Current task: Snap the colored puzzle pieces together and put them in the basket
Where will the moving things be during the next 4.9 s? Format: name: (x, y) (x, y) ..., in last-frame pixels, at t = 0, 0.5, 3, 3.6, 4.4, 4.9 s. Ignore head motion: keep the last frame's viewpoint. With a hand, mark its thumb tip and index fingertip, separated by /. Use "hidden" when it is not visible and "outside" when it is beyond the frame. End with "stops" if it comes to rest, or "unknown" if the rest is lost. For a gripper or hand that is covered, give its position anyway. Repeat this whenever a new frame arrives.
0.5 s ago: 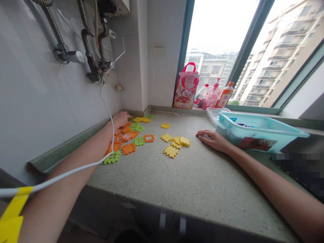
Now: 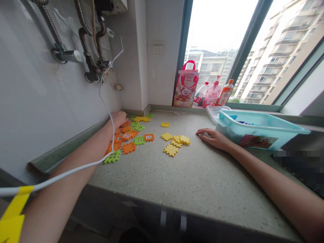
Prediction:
bunch of yellow puzzle pieces: (180, 140) (180, 140) (178, 139) (187, 147) (185, 150) (185, 150)
left hand: (129, 119)/(124, 118) (133, 112)/(133, 111) (187, 132)/(180, 130) (190, 124)/(191, 127) (177, 134)/(175, 130) (179, 133)/(176, 125)
right hand: (200, 136)/(196, 135) (200, 136)/(196, 135) (194, 150)/(189, 138) (204, 145)/(198, 136) (202, 146)/(199, 143) (197, 135)/(195, 130)

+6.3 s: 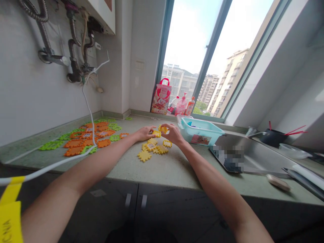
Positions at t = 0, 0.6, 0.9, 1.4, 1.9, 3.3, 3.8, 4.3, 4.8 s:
stack of yellow puzzle pieces: (156, 134) (159, 135) (158, 134) (158, 135) (158, 136) (212, 117) hidden hidden hidden
yellow frame puzzle piece: (167, 144) (167, 144) (167, 141) (165, 132) hidden hidden hidden hidden hidden
left hand: (156, 136)/(157, 128) (156, 137)/(157, 125) (155, 136)/(157, 126) (156, 138)/(158, 129) (149, 134)/(152, 133) stops
right hand: (162, 132)/(161, 127) (164, 138)/(163, 135) (171, 144)/(168, 140) (161, 133)/(160, 131) (159, 138)/(159, 135) (210, 118)/(216, 116) (190, 119)/(189, 113) (164, 150)/(160, 141) (152, 152)/(148, 149)

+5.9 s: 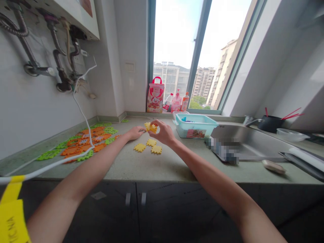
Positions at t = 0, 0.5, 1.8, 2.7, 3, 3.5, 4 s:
bunch of yellow puzzle pieces: (151, 128) (150, 141) (156, 148) (157, 140) (164, 122) hidden hidden
right hand: (149, 132)/(151, 127) (150, 145)/(149, 138) (159, 153)/(155, 145) (159, 147)/(156, 139) (165, 128)/(163, 119) (183, 116)/(188, 112) (154, 133)/(153, 130)

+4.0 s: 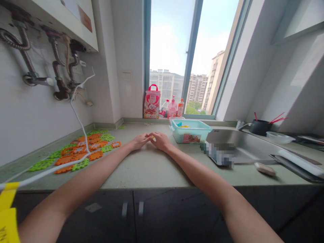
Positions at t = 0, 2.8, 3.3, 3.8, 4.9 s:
pile of orange puzzle pieces: (80, 151) (149, 141) (145, 140) (146, 138) (150, 137)
pile of green puzzle pieces: (43, 164) (43, 164) (97, 142) (106, 140) hidden
left hand: (153, 137)/(151, 138) (150, 145)/(150, 134) (104, 127)/(98, 128) (116, 135)/(112, 133) unknown

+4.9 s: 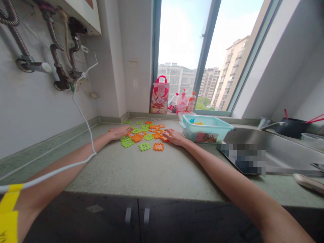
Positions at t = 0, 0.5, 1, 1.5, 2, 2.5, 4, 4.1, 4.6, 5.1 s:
pile of green puzzle pieces: hidden (133, 150) (133, 150) (133, 150) (133, 150) (133, 150) (125, 146) (120, 138) stops
right hand: (162, 134)/(163, 131) (162, 135)/(161, 132) (148, 150)/(144, 142) (149, 150)/(144, 141) (153, 144)/(151, 138) (153, 144)/(151, 138) (153, 145)/(151, 138) (153, 143)/(151, 138) (161, 126)/(155, 129) (157, 138)/(156, 134)

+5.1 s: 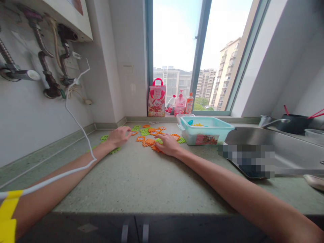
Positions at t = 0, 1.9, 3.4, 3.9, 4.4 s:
pile of orange puzzle pieces: (152, 140) hidden (157, 147) stops
left hand: (132, 133)/(130, 133) (142, 142)/(145, 135) (147, 142)/(147, 140) (142, 140)/(151, 138) (144, 141)/(150, 139)

